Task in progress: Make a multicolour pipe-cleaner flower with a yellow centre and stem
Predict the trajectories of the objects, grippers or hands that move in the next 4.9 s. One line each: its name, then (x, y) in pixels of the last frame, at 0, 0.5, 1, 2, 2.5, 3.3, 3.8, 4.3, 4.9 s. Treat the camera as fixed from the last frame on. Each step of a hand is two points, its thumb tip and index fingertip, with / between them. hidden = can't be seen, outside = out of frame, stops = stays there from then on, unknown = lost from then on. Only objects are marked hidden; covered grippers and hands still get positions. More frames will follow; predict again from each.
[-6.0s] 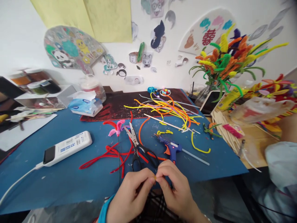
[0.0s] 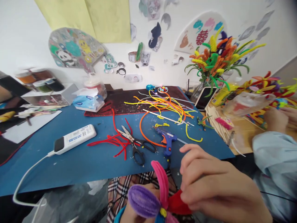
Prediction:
multicolour pipe-cleaner flower: hidden (158, 198) (121, 199) (128, 195) (127, 196) (124, 194) (144, 190) (162, 187) (161, 184)
small yellow pipe-cleaner coil: hidden hidden (161, 188) (160, 196) (160, 203) (158, 199) (171, 177) (169, 181) (167, 181)
right hand: (185, 206)/(182, 205) (166, 199)/(162, 203) (165, 187)/(166, 191) (160, 190)/(164, 200) (157, 202)/(161, 202) (160, 202)/(157, 197) (173, 173)/(173, 180) (169, 175)/(172, 181) (165, 179)/(167, 184)

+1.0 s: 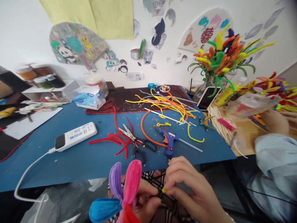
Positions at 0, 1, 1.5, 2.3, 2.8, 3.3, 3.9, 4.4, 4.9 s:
multicolour pipe-cleaner flower: (123, 199) (130, 195) (129, 196) (126, 195) (146, 191) (164, 188) (164, 185) (165, 185) (166, 187)
small yellow pipe-cleaner coil: (164, 190) (163, 198) (163, 205) (161, 201) (174, 178) (172, 183) (170, 183) (167, 183) (168, 186)
left hand: (157, 201)/(153, 194) (160, 198)/(157, 202) (158, 211)/(159, 206) (155, 206)/(157, 201) unknown
right hand: (168, 189)/(169, 193) (163, 192)/(167, 202) (160, 204)/(164, 204) (162, 204)/(159, 198) (176, 174)/(176, 181) (172, 176)/(175, 182) (168, 180)/(170, 186) (168, 178)/(171, 182) (169, 185)/(171, 189)

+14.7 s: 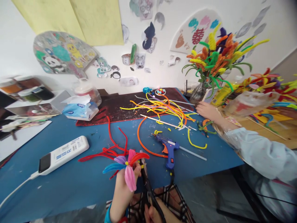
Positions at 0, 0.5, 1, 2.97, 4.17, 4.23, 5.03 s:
multicolour pipe-cleaner flower: (127, 164) (122, 165) (115, 167) (113, 170) (118, 177) (118, 176) (120, 171)
black-handled scissors: (147, 183) (147, 183) (165, 171) (198, 132) stops
small yellow pipe-cleaner coil: (127, 163) (122, 164) (115, 165) (113, 169) (117, 175) (118, 174) (120, 169)
short yellow pipe-cleaner piece: (142, 166) (137, 164) (134, 163) (130, 165) (136, 174) (135, 174) (135, 171)
left hand: (141, 165)/(139, 173) (136, 162)/(135, 173) (131, 163)/(131, 170) (128, 166)/(130, 169) (134, 176)/(135, 179) (135, 176)/(134, 181) unknown
right hand: (196, 105)/(189, 102) (195, 104)/(189, 105) (171, 168)/(166, 171) (143, 164)/(140, 165) (141, 172)/(142, 173) (139, 174)/(138, 175) (142, 173)/(139, 175)

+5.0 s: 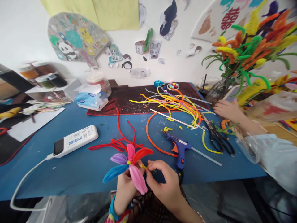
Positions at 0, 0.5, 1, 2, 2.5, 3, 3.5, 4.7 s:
multicolour pipe-cleaner flower: (128, 164) (129, 161) (129, 158) (131, 165) (129, 163) (128, 168) (128, 175) (131, 183)
small yellow pipe-cleaner coil: (128, 162) (129, 159) (129, 156) (131, 164) (129, 162) (128, 167) (128, 174) (131, 182)
short yellow pipe-cleaner piece: (144, 167) (144, 163) (152, 158) (146, 172) (146, 169) (147, 172) (145, 177) (152, 187)
right hand: (151, 170)/(149, 172) (153, 169)/(149, 173) (158, 163)/(163, 170) (155, 172)/(160, 184) (152, 174)/(160, 190) (154, 171)/(167, 179) (152, 175)/(166, 186) (151, 187)/(161, 179)

